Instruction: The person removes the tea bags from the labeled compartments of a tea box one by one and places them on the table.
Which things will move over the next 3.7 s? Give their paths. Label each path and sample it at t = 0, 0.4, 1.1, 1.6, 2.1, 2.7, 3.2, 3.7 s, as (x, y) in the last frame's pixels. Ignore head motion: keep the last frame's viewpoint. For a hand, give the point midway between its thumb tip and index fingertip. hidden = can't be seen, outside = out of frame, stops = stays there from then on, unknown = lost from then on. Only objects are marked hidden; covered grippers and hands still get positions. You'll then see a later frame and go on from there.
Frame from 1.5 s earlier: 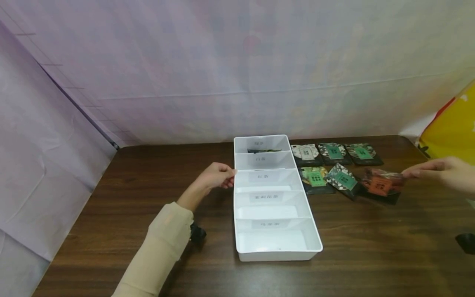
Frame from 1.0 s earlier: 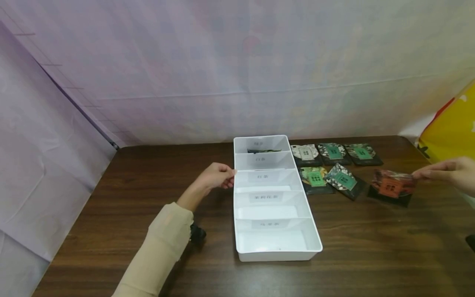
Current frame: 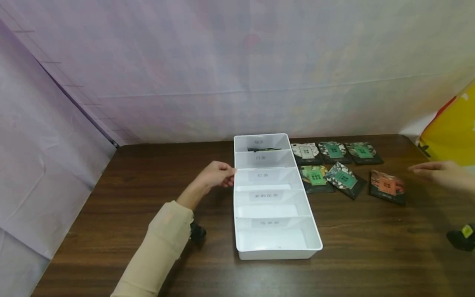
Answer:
red-orange tea bag: (387, 186) (387, 186) (385, 180) (379, 177) (372, 172) (374, 170) (374, 170) hidden
right hand: (413, 167) (402, 177) (395, 182) (390, 174) (370, 174) (370, 180) (353, 182) unknown

